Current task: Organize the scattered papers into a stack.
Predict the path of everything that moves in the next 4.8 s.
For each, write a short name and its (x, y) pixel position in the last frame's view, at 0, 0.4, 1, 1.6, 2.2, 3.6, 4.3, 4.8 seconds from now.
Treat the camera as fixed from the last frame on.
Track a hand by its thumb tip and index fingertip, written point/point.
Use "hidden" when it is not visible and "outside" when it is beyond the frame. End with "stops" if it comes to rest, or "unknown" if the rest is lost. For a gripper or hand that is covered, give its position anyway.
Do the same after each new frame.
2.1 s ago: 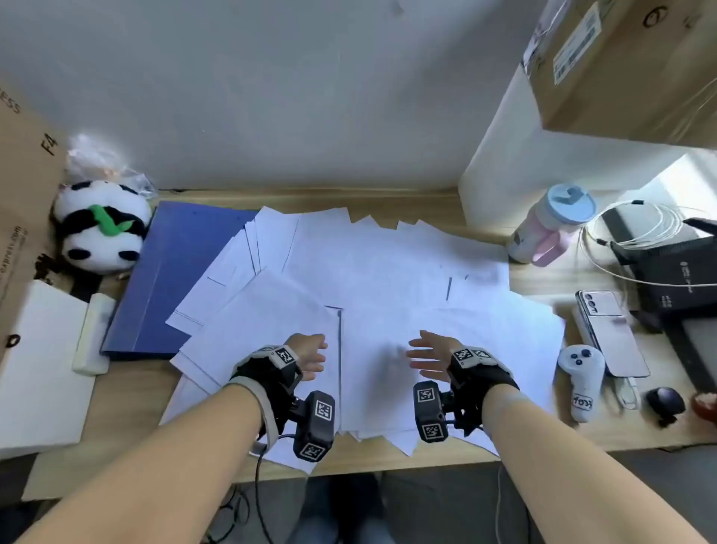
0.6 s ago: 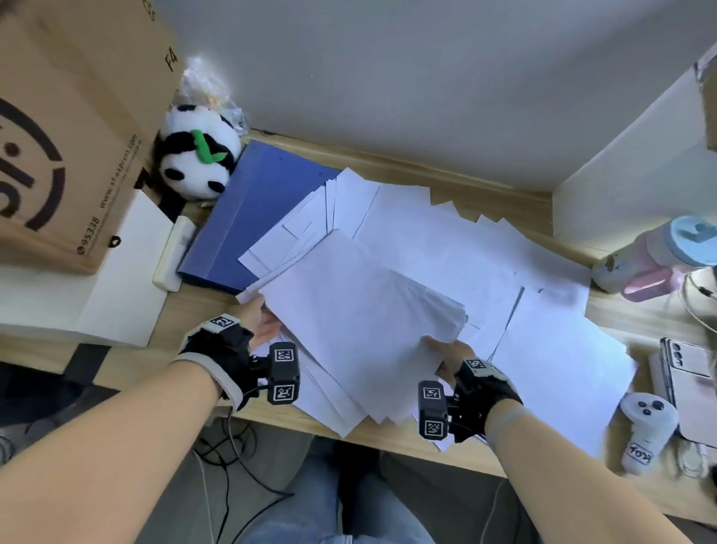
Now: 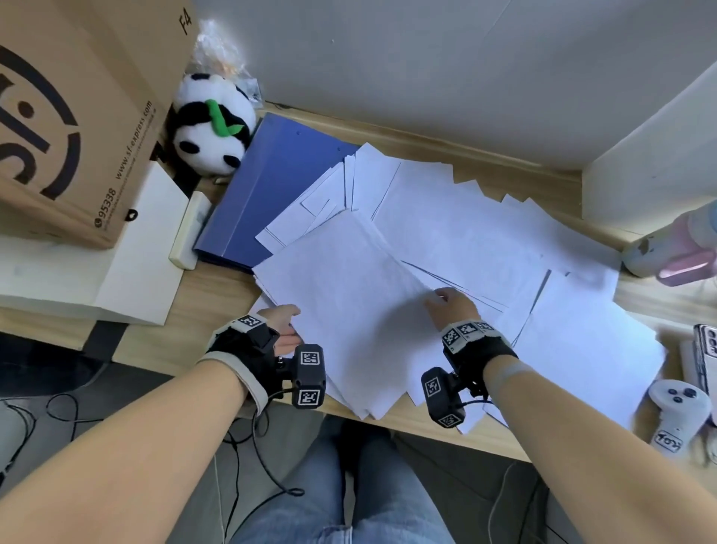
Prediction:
stack of white paper: (350, 308) (345, 319) (439, 246) (474, 240) (564, 339) (534, 238) (519, 304) (511, 319)
left hand: (301, 314)/(302, 328) (332, 322)/(316, 324) (402, 243)/(382, 245) (436, 238)/(426, 226) (503, 320)/(512, 315) (489, 232)/(486, 212) (395, 269)/(391, 279) (424, 259)/(417, 267)
right hand: (428, 297)/(430, 294) (391, 327)/(400, 329) (460, 283)/(465, 280) (494, 274)/(495, 267) (597, 371)/(591, 370) (553, 267)/(560, 258) (567, 330)/(561, 329) (566, 340)/(558, 336)

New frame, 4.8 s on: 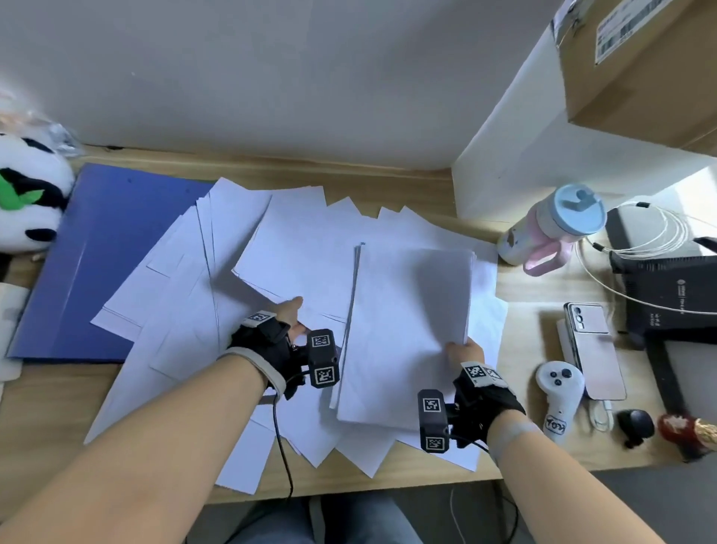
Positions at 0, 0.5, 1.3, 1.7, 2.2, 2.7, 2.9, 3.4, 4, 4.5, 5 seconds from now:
stack of white paper: (406, 337) (344, 329) (270, 348) (280, 361) (278, 363) (255, 343) (235, 343) (250, 348) (280, 355) (273, 364) (274, 364)
small bunch of white sheets: (300, 258) (267, 352) hidden hidden hidden hidden hidden hidden hidden hidden hidden
thin sheaf of white sheets: (239, 219) (239, 219) (239, 219) (239, 219) (239, 219) (239, 219) (256, 247) (268, 240) (377, 217) (392, 239) (250, 375)
left hand: (304, 299)/(302, 304) (260, 328)/(254, 335) (227, 347)/(211, 348) (236, 356)/(229, 359) (222, 342)/(243, 351) (208, 366)/(199, 368) (187, 365)/(177, 365) (201, 370)/(193, 371) (221, 364)/(225, 367) (215, 364)/(214, 381) (193, 357)/(217, 372)
right hand: (455, 350)/(451, 344) (405, 313)/(394, 306) (402, 341)/(412, 315) (363, 320)/(358, 306) (327, 334)/(336, 323) (341, 295)/(354, 289) (337, 286)/(353, 277) (356, 274)/(350, 270) (439, 272)/(430, 250) (436, 294)/(441, 276) (353, 368)/(350, 356)

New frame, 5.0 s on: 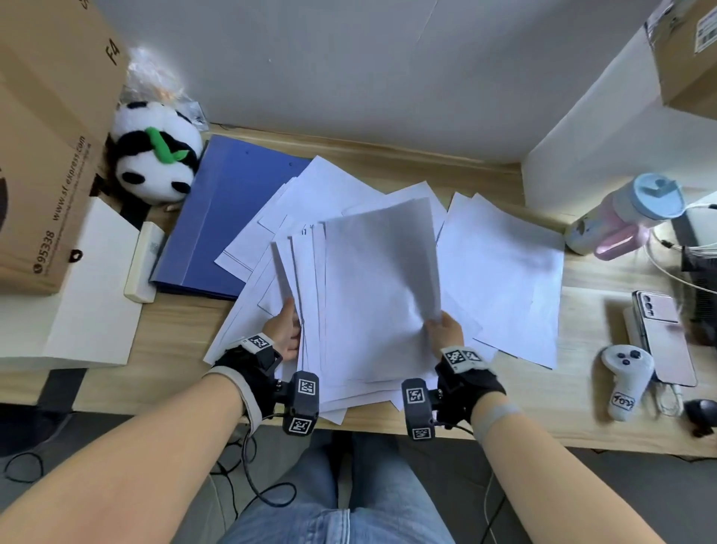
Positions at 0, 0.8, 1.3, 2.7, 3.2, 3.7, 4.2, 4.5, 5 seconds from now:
stack of white paper: (361, 314) (423, 219) (438, 238) (382, 308) (373, 310) (425, 221) (413, 232) (415, 224) (388, 288)
left hand: (298, 297)/(309, 318) (358, 271)/(357, 261) (393, 244)/(388, 227) (325, 329)/(324, 334) (345, 320)/(338, 324) (384, 239)/(380, 222) (366, 268)/(361, 254) (366, 257)/(366, 257) (349, 301)/(333, 299)
right hand: (432, 325)/(426, 317) (455, 254)/(454, 253) (474, 242)/(483, 233) (444, 292)/(440, 294) (422, 293)/(428, 297) (462, 243)/(468, 236) (436, 255)/(437, 250) (450, 259)/(446, 261) (529, 330)/(564, 340)

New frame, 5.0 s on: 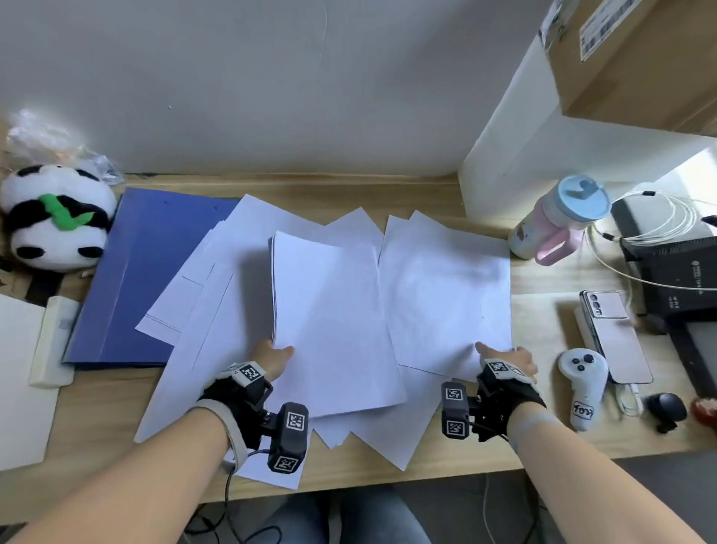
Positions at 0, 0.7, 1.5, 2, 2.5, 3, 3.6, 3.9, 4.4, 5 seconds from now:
stack of white paper: (333, 325) (331, 343) (324, 351) (303, 373) (313, 396) (308, 358) (307, 378) (308, 367) (300, 368) (300, 366)
loose bunch of white sheets: (448, 297) (470, 266) (524, 141) (297, 219) (247, 301) (379, 202) (267, 366) (242, 379) (343, 294) (235, 375)
left hand: (290, 347)/(276, 345) (285, 363)/(264, 361) (279, 372)/(259, 374) (272, 393)/(278, 392) (268, 377)/(273, 383) (258, 392)/(263, 399) (235, 357)/(265, 376) (254, 381)/(262, 387) (252, 388)/(258, 383) (236, 361)/(254, 384)
right hand: (481, 349)/(518, 353) (506, 318)/(503, 314) (607, 202)/(597, 204) (440, 246)/(434, 241) (372, 308)/(371, 306) (446, 265)/(451, 261) (366, 375)/(369, 371) (386, 351)/(378, 368) (433, 321)/(421, 320) (369, 342)/(365, 351)

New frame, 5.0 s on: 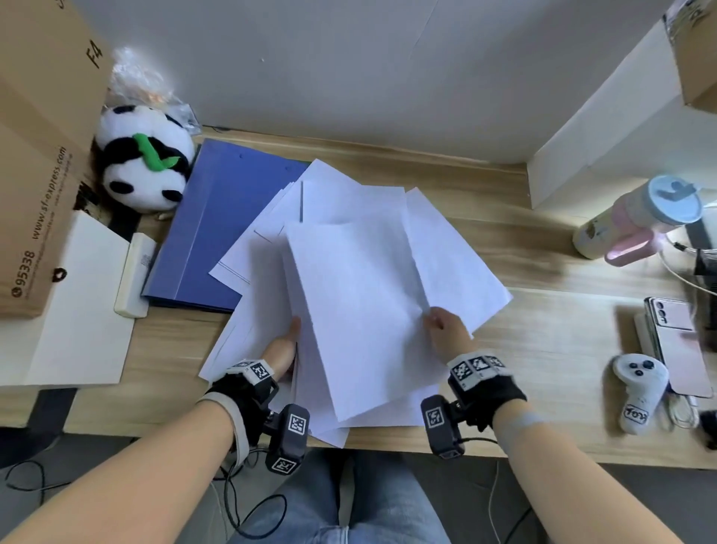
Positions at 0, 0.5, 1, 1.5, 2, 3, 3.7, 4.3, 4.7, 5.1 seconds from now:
stack of white paper: (361, 331) (360, 328) (357, 336) (359, 337) (363, 338) (425, 241) (429, 272) (323, 333) stops
single white sheet: (353, 205) (353, 205) (389, 191) (503, 124) (366, 335) hidden hidden hidden hidden hidden
left hand: (302, 317)/(315, 342) (324, 331)/(315, 338) (308, 364)/(309, 351) (309, 365)/(310, 354) (312, 317)/(316, 333) (382, 284)/(361, 271) (370, 285)/(368, 274) (272, 309)/(276, 313) (269, 322)/(238, 318) (275, 332)/(279, 329)
right hand: (428, 317)/(425, 325) (428, 266)/(426, 274) (437, 211)/(428, 215) (566, 147)/(555, 151) (425, 300)/(415, 303) (467, 263)/(461, 271) (438, 308)/(444, 293) (369, 351)/(367, 355) (360, 349)/(368, 356) (361, 346)/(360, 349)

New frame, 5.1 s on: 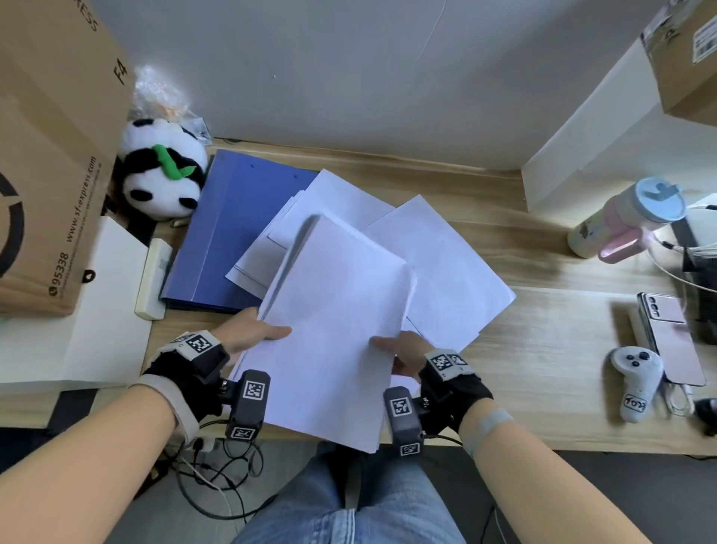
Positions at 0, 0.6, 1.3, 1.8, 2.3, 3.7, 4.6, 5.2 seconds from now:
stack of white paper: (330, 331) (455, 220) (449, 253) (465, 245) (490, 257) (444, 300) (448, 314) (443, 278)
fanned white sheets: (303, 219) (303, 219) (303, 219) (303, 219) (303, 219) (303, 219) (342, 251) (363, 300)
left hand: (290, 330)/(293, 328) (388, 263)/(394, 251) (397, 282)/(393, 272) (413, 287)/(411, 275) (429, 274)/(425, 263) (412, 323)/(411, 330) (332, 302)/(328, 310) (342, 329)/(323, 331)
right hand: (373, 342)/(371, 346) (497, 250)/(491, 244) (473, 280)/(475, 265) (488, 268)/(497, 248) (505, 266)/(496, 257) (489, 295)/(485, 291) (505, 304)/(495, 307) (485, 282)/(488, 286)

